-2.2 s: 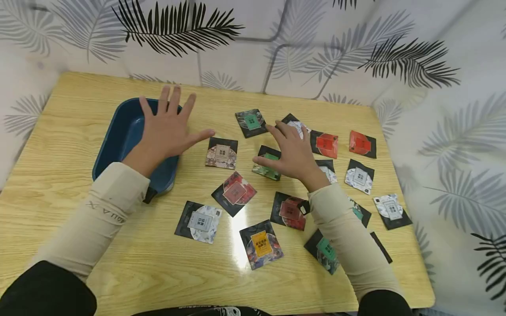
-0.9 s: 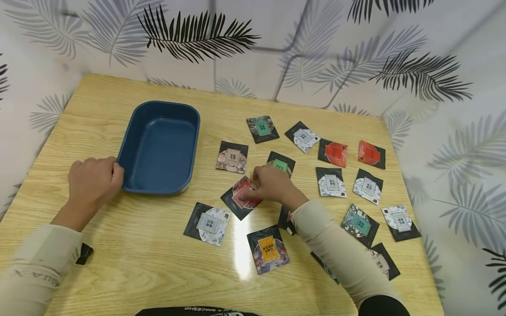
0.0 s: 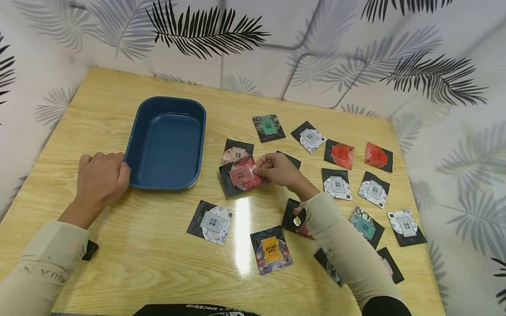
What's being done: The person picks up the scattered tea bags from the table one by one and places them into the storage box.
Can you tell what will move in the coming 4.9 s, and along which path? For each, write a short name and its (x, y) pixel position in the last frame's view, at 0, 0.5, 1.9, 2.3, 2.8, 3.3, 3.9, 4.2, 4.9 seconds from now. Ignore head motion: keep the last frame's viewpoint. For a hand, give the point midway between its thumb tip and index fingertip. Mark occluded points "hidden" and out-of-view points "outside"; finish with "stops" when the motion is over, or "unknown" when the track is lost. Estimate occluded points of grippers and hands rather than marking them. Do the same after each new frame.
dark red and black tea bag: (241, 176) (204, 155) (175, 179) stops
white and black tea bag: (210, 222) (210, 222) (209, 224) (215, 219) (230, 196) (238, 166) (192, 151) (170, 170) (170, 170)
right hand: (256, 169) (225, 152) (217, 213) (220, 206) (242, 181) (251, 156) (212, 145) (206, 140) (236, 146)

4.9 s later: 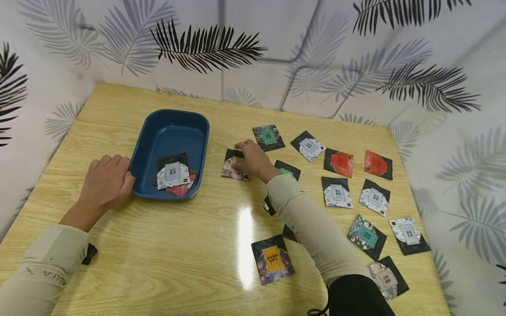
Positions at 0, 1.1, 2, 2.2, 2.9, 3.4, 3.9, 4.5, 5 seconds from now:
beige and black tea bag: (236, 164) (212, 140) (167, 161) stops
teal and black tea bag: (269, 138) (269, 138) (263, 137) (263, 137) (255, 139) (200, 134) (175, 135) stops
green and black tea bag: (287, 173) hidden hidden hidden hidden hidden hidden (281, 177) (267, 176)
right hand: (237, 155) (230, 135) (262, 131) (266, 133) (266, 140) (219, 135) (231, 136) (282, 168) (274, 162)

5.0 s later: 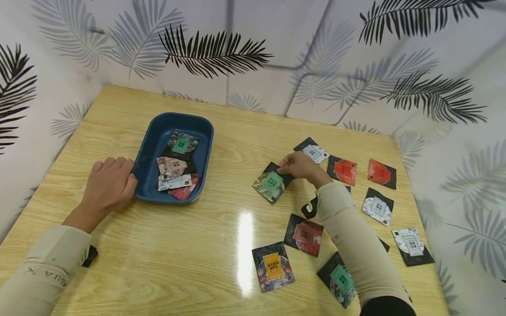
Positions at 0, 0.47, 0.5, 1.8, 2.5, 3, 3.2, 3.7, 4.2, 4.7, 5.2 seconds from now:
green and black tea bag: (272, 182) (213, 159) (209, 158) (184, 155) stops
white and black tea bag: (312, 151) (312, 151) (312, 151) (309, 149) (263, 145) (206, 148) (191, 157) (170, 177) stops
orange-label black tea bag: (273, 267) (273, 267) (273, 267) (273, 267) (273, 267) (273, 267) (273, 267) (273, 267) (273, 267) (271, 262) (236, 215)
right hand: (278, 168) (231, 148) (227, 148) (308, 148) (274, 142) (225, 144) (212, 150) (197, 160) (250, 217) (265, 247) (243, 197)

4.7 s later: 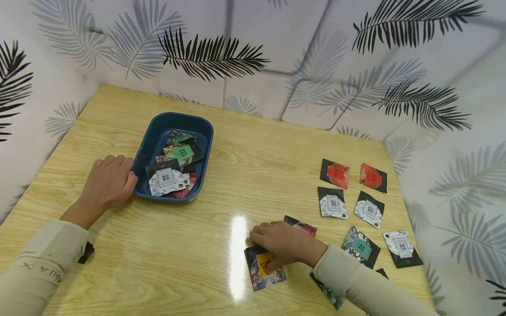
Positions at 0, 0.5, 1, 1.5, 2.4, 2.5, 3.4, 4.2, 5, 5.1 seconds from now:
orange-label black tea bag: (266, 265) (232, 217) (191, 156) (179, 142) stops
bright red and black tea bag: (334, 174) (334, 174) (334, 174) (334, 174) (336, 174) (338, 175) (246, 141) (182, 162) (188, 165) (188, 165)
right hand: (260, 250) (239, 199) (208, 146) (232, 128) (330, 176) (332, 177) (261, 142) (206, 152) (267, 206) (278, 215)

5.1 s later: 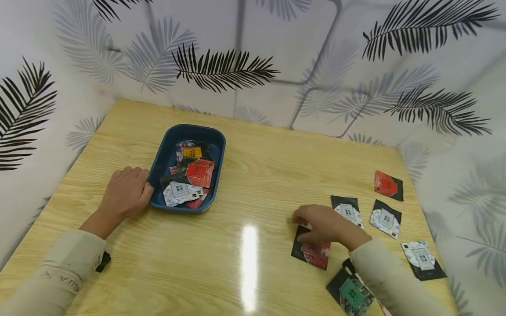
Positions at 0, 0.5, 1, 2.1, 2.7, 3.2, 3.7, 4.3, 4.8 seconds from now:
dark red and black tea bag: (311, 249) (309, 247) (289, 237) (199, 162) (183, 162) stops
bright red and black tea bag: (388, 185) (388, 185) (388, 185) (388, 185) (388, 185) (388, 185) (389, 182) (368, 181) (324, 154)
right hand: (291, 224) (307, 230) (293, 218) (218, 158) (261, 159) (356, 169) (379, 187) (371, 181) (332, 154)

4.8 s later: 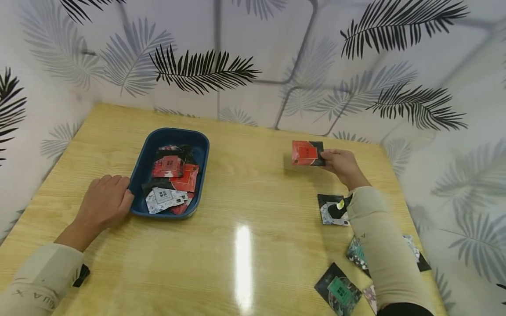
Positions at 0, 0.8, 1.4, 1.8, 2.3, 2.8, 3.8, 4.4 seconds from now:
bright red and black tea bag: (308, 153) (189, 160) (184, 157) stops
white and black tea bag: (333, 210) (333, 210) (333, 210) (333, 210) (332, 212) (329, 206) (223, 171) (167, 187)
right hand: (317, 153) (214, 155) (249, 152) (304, 179) (325, 206) (330, 197) (241, 166) (202, 175)

